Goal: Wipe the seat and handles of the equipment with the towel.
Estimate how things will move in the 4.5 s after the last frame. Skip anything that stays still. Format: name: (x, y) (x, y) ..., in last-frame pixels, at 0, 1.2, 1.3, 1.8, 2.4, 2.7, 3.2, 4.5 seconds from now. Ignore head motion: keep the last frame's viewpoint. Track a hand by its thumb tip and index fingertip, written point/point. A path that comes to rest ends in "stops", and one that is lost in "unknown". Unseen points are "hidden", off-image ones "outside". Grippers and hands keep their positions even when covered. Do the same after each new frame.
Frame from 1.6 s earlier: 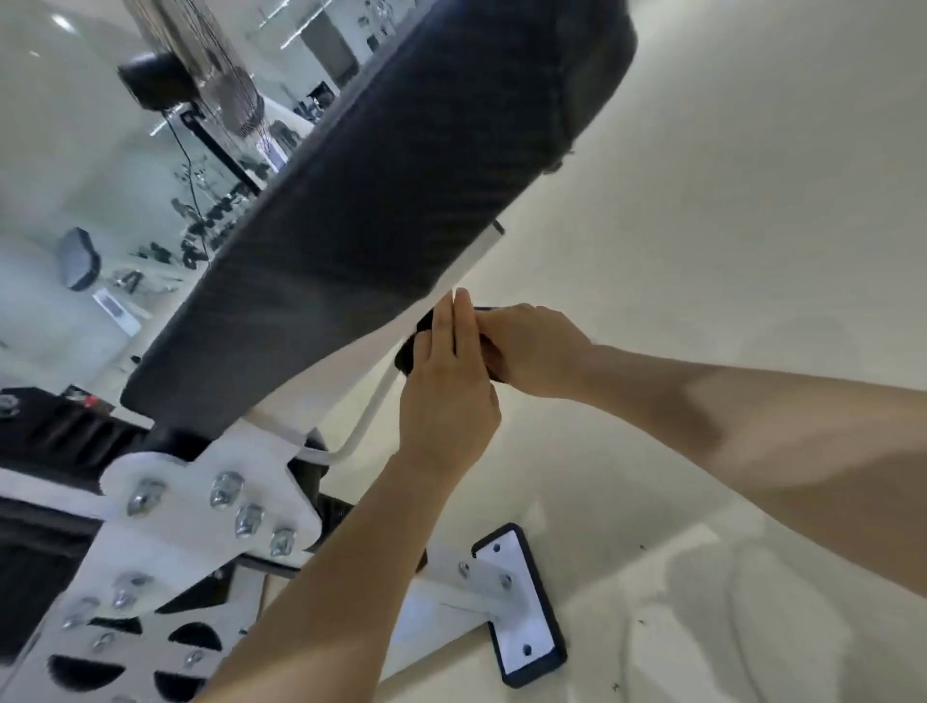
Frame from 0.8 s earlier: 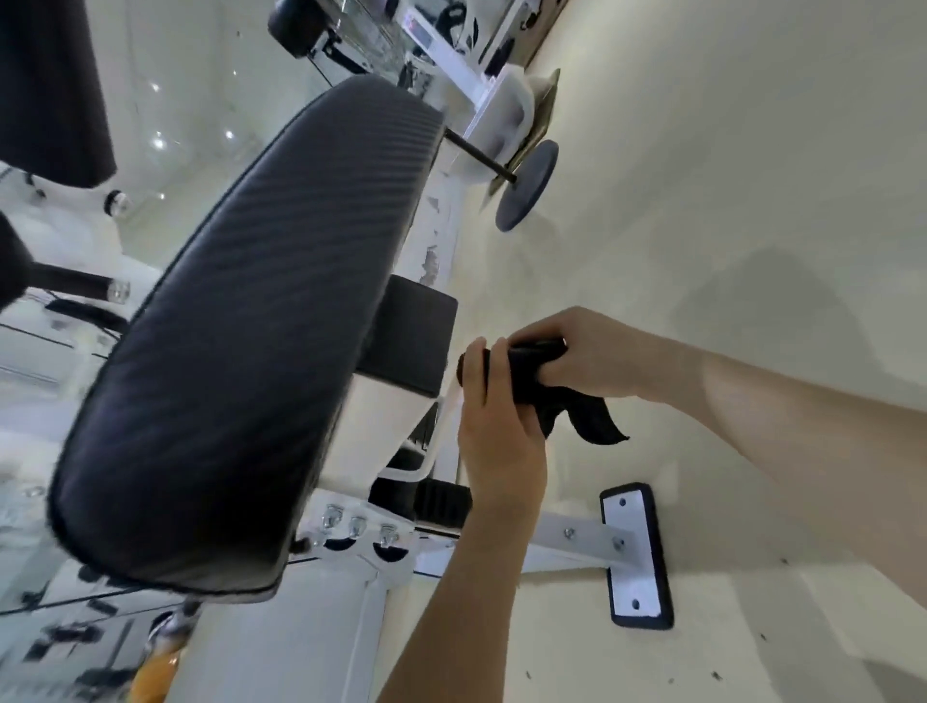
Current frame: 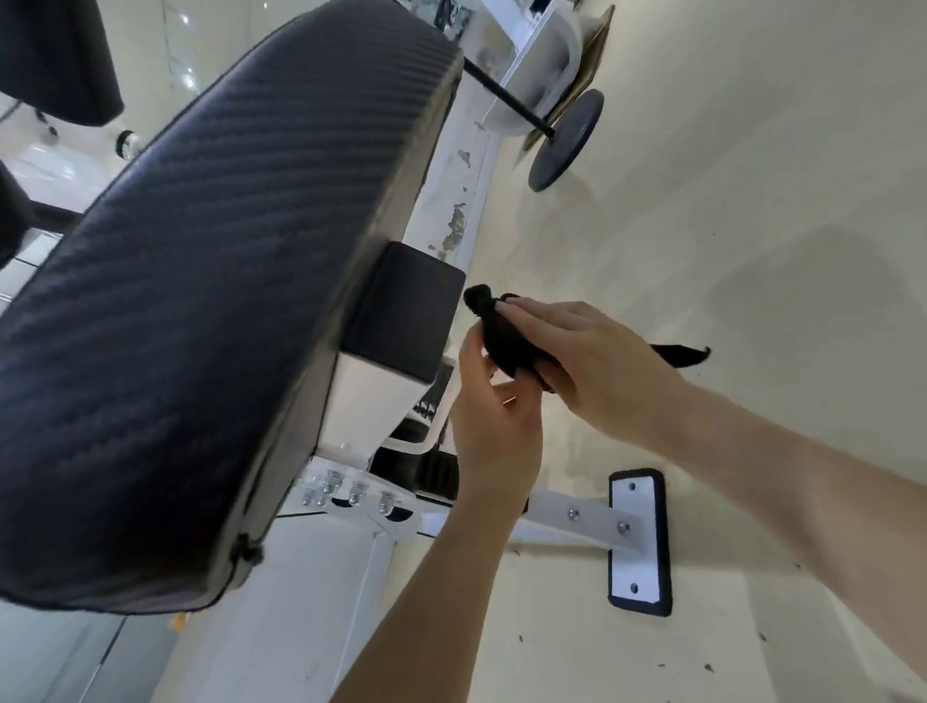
black towel: (511, 339) (742, 261) (746, 267) (560, 309) (596, 352) (634, 353) (700, 144) (551, 207)
left hand: (529, 364)/(493, 313) (668, 246)/(629, 266) (657, 261)/(636, 260) (538, 298)/(538, 292) (509, 317)/(516, 332) (565, 306)/(543, 317) (647, 130)/(627, 126) (516, 217)/(514, 199)
right hand: (536, 360)/(498, 314) (651, 242)/(686, 239) (640, 240)/(669, 237) (566, 302)/(533, 272) (524, 336)/(561, 357) (565, 310)/(598, 334) (657, 155)/(644, 150) (551, 194)/(537, 211)

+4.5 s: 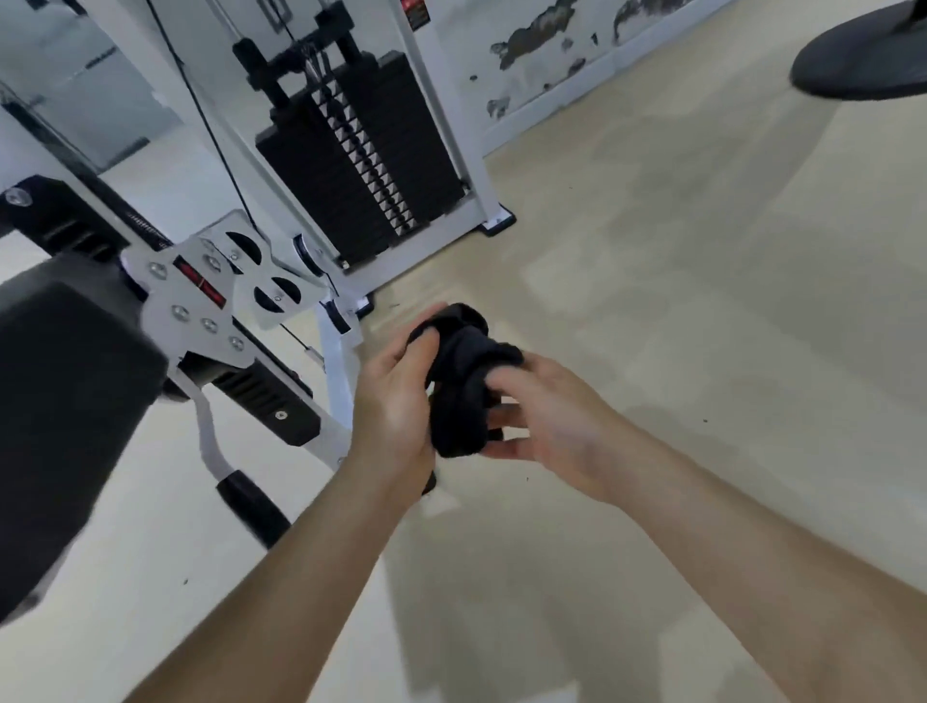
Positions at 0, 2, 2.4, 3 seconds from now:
black towel: (462, 381) (194, 378) (164, 346) (232, 350)
left hand: (435, 337)/(463, 313) (167, 290)/(164, 303) (157, 290)/(139, 264) (144, 274)/(149, 245)
right hand: (476, 374)/(445, 370) (190, 346)/(164, 320) (167, 306)/(150, 298) (237, 302)/(222, 308)

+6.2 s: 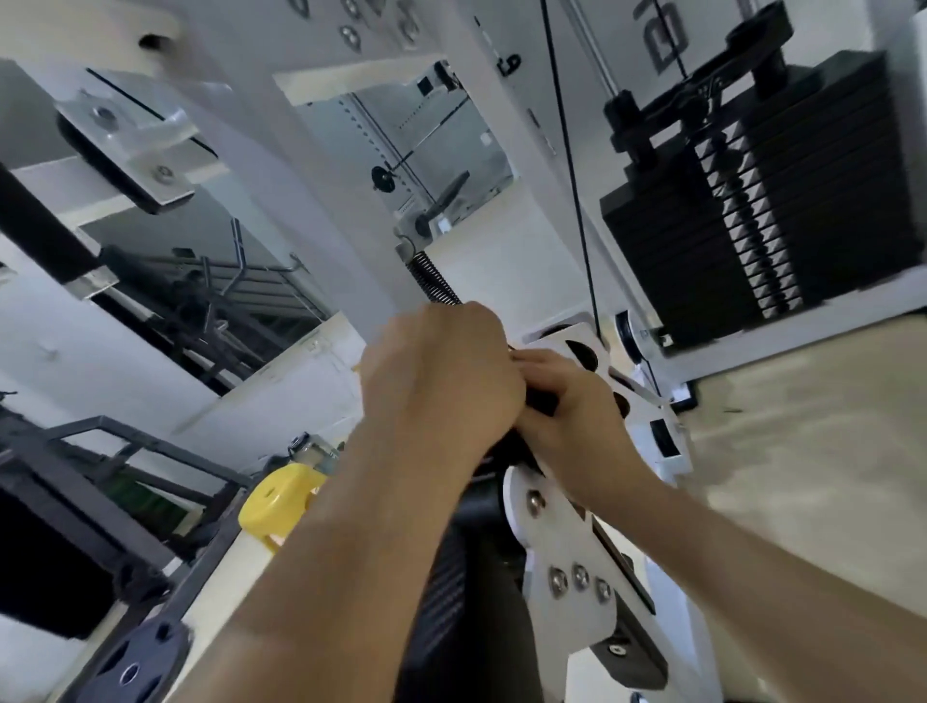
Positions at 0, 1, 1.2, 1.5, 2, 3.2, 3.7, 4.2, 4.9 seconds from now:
black towel: (533, 404) (577, 450) (568, 390) (590, 477) (587, 535) (586, 669) outside outside outside
left hand: (464, 356)/(457, 369) (572, 489)/(571, 487) (582, 472)/(582, 460) (559, 469)/(557, 460) (575, 473)/(570, 464) (564, 499)/(569, 445) unknown
right hand: (501, 399)/(477, 383) (585, 476)/(561, 454) (567, 410)/(559, 383) (592, 481)/(579, 483) (592, 531)/(562, 488) (591, 669)/(565, 614) outside outside outside

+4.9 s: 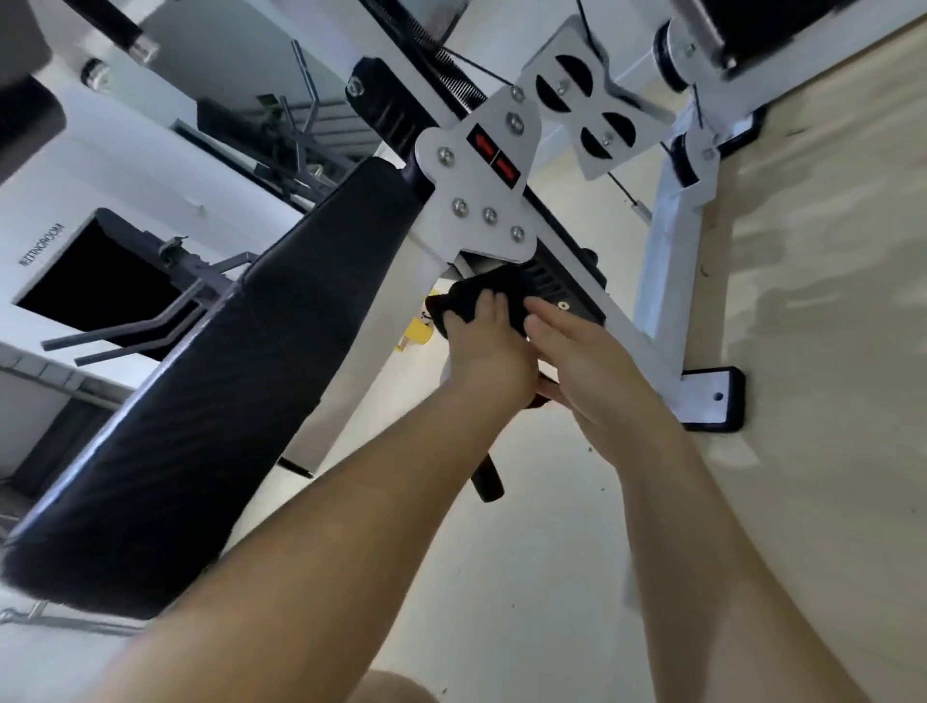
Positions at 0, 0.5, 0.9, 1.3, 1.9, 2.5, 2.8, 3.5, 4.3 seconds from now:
black towel: (484, 296) (462, 308) (484, 232) (416, 292) (361, 380) (462, 274) (488, 240) (534, 202) (580, 234)
left hand: (515, 371)/(514, 295) (496, 353)/(489, 321) (496, 336)/(491, 266) (456, 381)/(429, 289) (362, 518)/(336, 439) (467, 346)/(454, 279) (496, 310)/(485, 262) (543, 262)/(524, 217) (578, 316)/(584, 288)
right hand: (529, 321)/(523, 295) (489, 318)/(479, 316) (517, 234)/(496, 215) (439, 325)/(400, 256) (395, 410)/(350, 392) (527, 349)/(495, 314) (591, 339)/(559, 327) (555, 244)/(513, 208) (588, 256)/(572, 260)

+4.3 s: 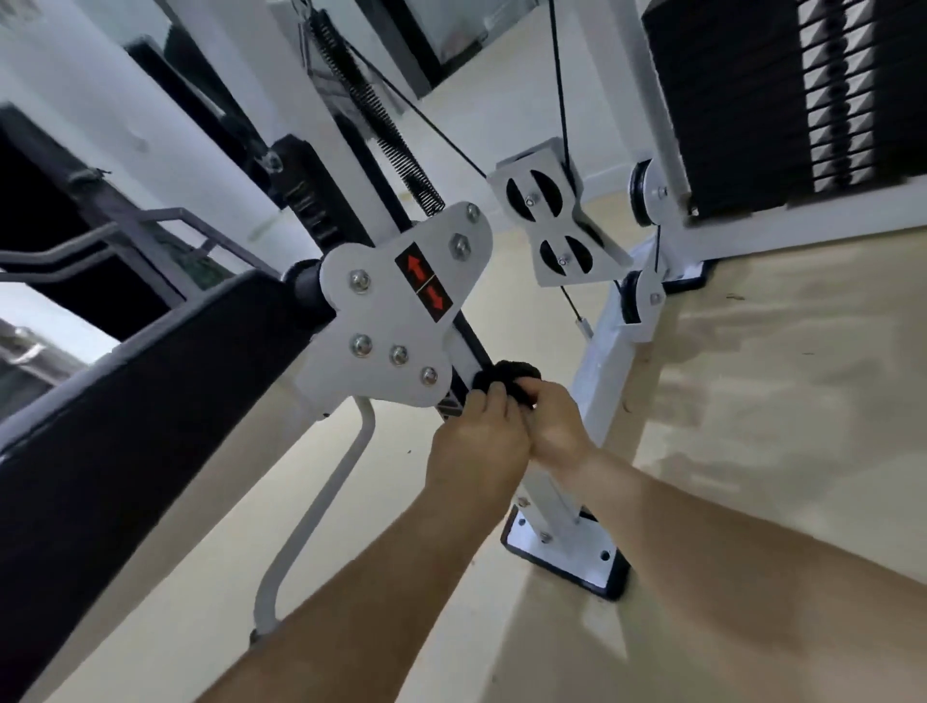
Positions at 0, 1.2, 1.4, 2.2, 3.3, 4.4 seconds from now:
black towel: (505, 380) (599, 521) (609, 541) (604, 532) (602, 536) (616, 496)
left hand: (479, 478)/(494, 444) (587, 590)/(596, 560) (611, 569)/(614, 529) (588, 611)/(581, 570) (620, 612)/(613, 553) (577, 469)/(576, 481)
right hand: (509, 402)/(492, 400) (636, 542)/(618, 517) (621, 557)/(602, 524) (631, 595)/(611, 545) (668, 604)/(639, 564) (645, 440)/(623, 441)

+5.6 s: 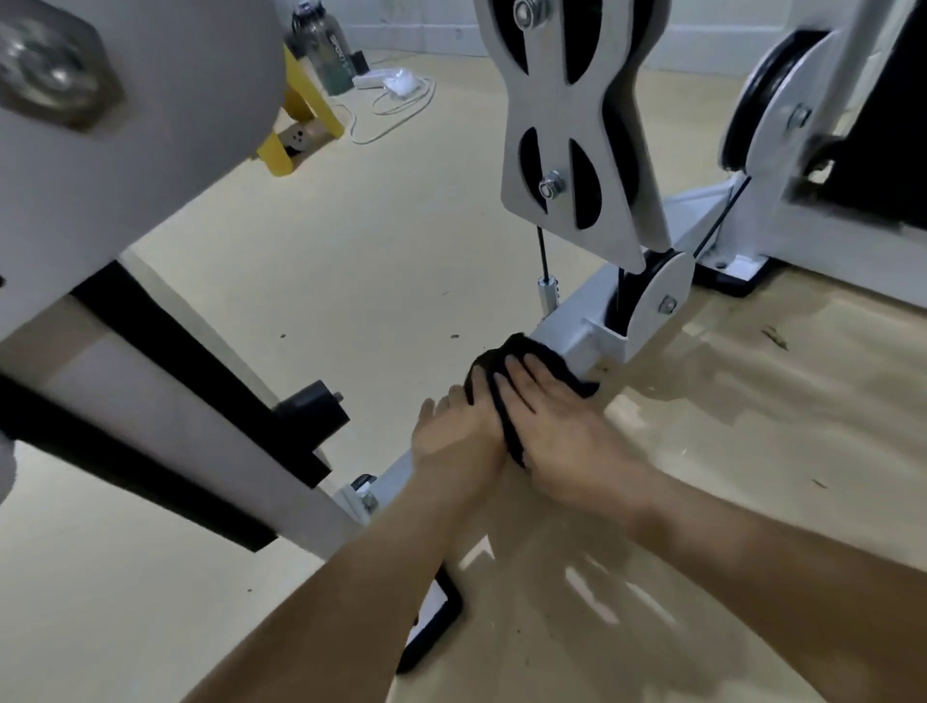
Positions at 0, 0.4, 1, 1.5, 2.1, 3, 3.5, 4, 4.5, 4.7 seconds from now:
black towel: (507, 377) (488, 421) (561, 364) (560, 377) (413, 470) (347, 587) (217, 484) (151, 494) hidden outside
left hand: (494, 423)/(472, 366) (507, 448)/(456, 385) (544, 403)/(516, 339) (557, 387)/(522, 345) (434, 565)/(414, 502) (299, 555)/(336, 557) (209, 545)/(223, 585) (67, 650)/(105, 515) unknown
right hand: (517, 432)/(505, 381) (519, 446)/(477, 394) (617, 417)/(596, 362) (581, 466)/(576, 391) (460, 548)/(430, 473) (327, 527)/(343, 506) (263, 494)/(222, 428) (188, 576)/(70, 488) unknown

